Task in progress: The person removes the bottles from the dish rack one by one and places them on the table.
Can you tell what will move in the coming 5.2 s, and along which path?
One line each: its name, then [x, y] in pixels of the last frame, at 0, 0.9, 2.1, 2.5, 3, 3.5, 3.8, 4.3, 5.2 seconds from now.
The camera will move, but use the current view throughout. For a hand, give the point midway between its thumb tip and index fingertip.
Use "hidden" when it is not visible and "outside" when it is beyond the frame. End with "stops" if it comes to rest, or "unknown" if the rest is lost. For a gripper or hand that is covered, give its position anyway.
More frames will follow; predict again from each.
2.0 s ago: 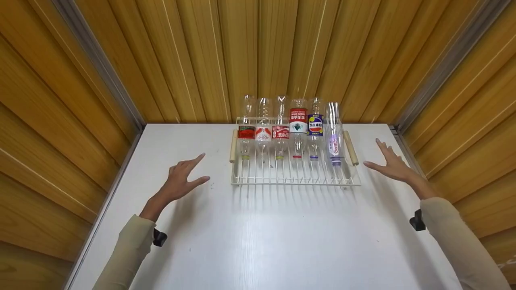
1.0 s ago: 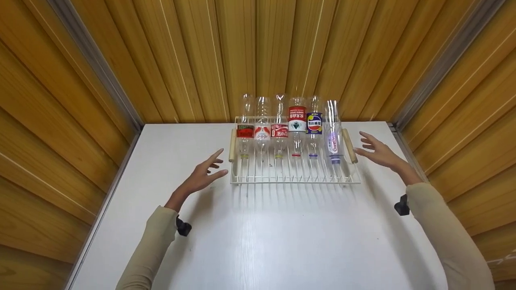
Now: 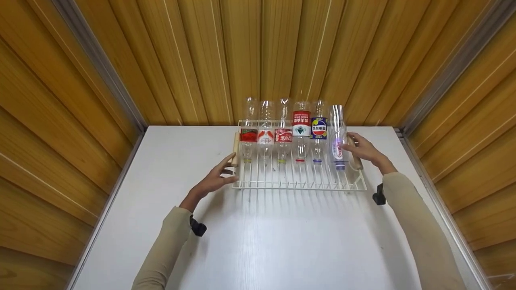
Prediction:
clear Ganten bottle with purple label: [338, 137] [338, 137] [339, 127] [342, 119] [346, 119] [349, 122] [351, 124] [343, 125] [321, 127]
right hand: [349, 141] [345, 142] [346, 131] [348, 126] [351, 126] [356, 129] [358, 130] [349, 132] [336, 141]

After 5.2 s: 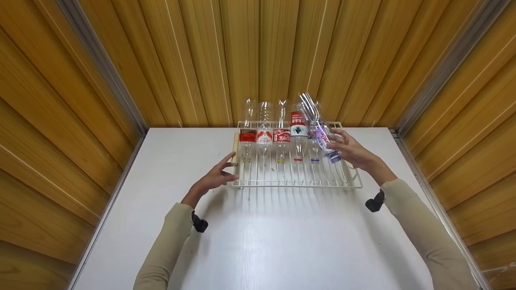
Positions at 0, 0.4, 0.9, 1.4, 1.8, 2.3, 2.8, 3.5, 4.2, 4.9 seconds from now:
clear Ganten bottle with purple label: [318, 127] [316, 131] [304, 138] [296, 149] [295, 155] [286, 163] [282, 170] [282, 168] [267, 161] [236, 140]
left hand: [240, 167] [241, 167] [241, 167] [241, 167] [239, 160] [260, 163] [266, 174] [266, 174] [250, 169] [224, 156]
right hand: [332, 140] [331, 141] [325, 142] [320, 149] [318, 153] [310, 158] [304, 166] [305, 164] [326, 151] [352, 145]

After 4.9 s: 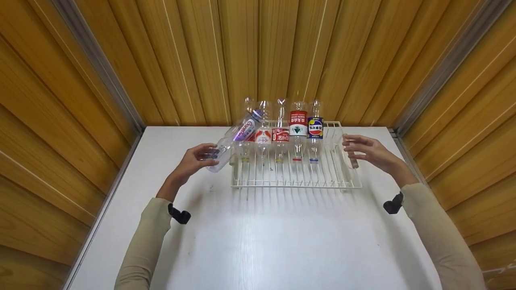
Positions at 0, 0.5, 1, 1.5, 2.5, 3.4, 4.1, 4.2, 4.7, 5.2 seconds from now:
clear Ganten bottle with purple label: [235, 139] [214, 133] [212, 139] [218, 148] [221, 142] stops
left hand: [222, 156] [213, 153] [218, 158] [222, 163] [227, 157] [219, 157] [238, 169] stops
right hand: [351, 145] [356, 147] [357, 148] [353, 156] [355, 156] [355, 157] [357, 157] [358, 157] [358, 148] [337, 142]

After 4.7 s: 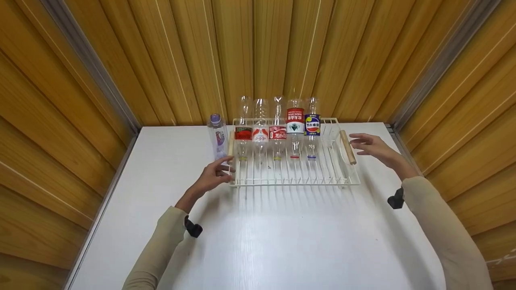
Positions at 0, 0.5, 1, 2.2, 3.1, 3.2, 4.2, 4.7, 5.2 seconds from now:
clear Pepsi bottle with blue label: [312, 129] [312, 129] [312, 129] [313, 128] [320, 124] [321, 122] [309, 123] [305, 126] [294, 137]
right hand: [355, 144] [335, 139] [326, 139] [321, 141] [327, 137] [329, 136] [320, 138] [320, 142] [318, 147]

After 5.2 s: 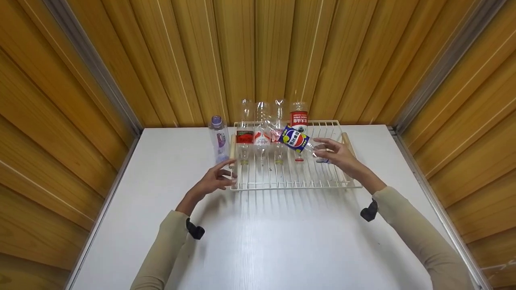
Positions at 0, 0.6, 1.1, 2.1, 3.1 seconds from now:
clear Pepsi bottle with blue label: [296, 139] [292, 157] [292, 160] [284, 168] [282, 169]
left hand: [240, 173] [240, 174] [233, 169] [261, 173] [265, 174]
right hand: [320, 149] [319, 154] [319, 157] [311, 164] [310, 165]

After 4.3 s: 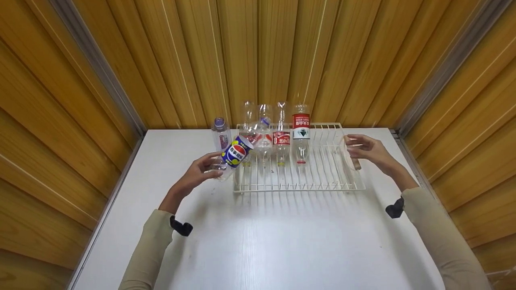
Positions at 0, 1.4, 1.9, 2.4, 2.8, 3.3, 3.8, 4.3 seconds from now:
clear Pepsi bottle with blue label: [239, 149] [196, 149] [190, 149] [199, 152] [201, 148] [205, 146] stops
left hand: [227, 165] [203, 168] [200, 166] [206, 167] [209, 163] [212, 161] [207, 165] [207, 178]
right hand: [353, 147] [359, 157] stops

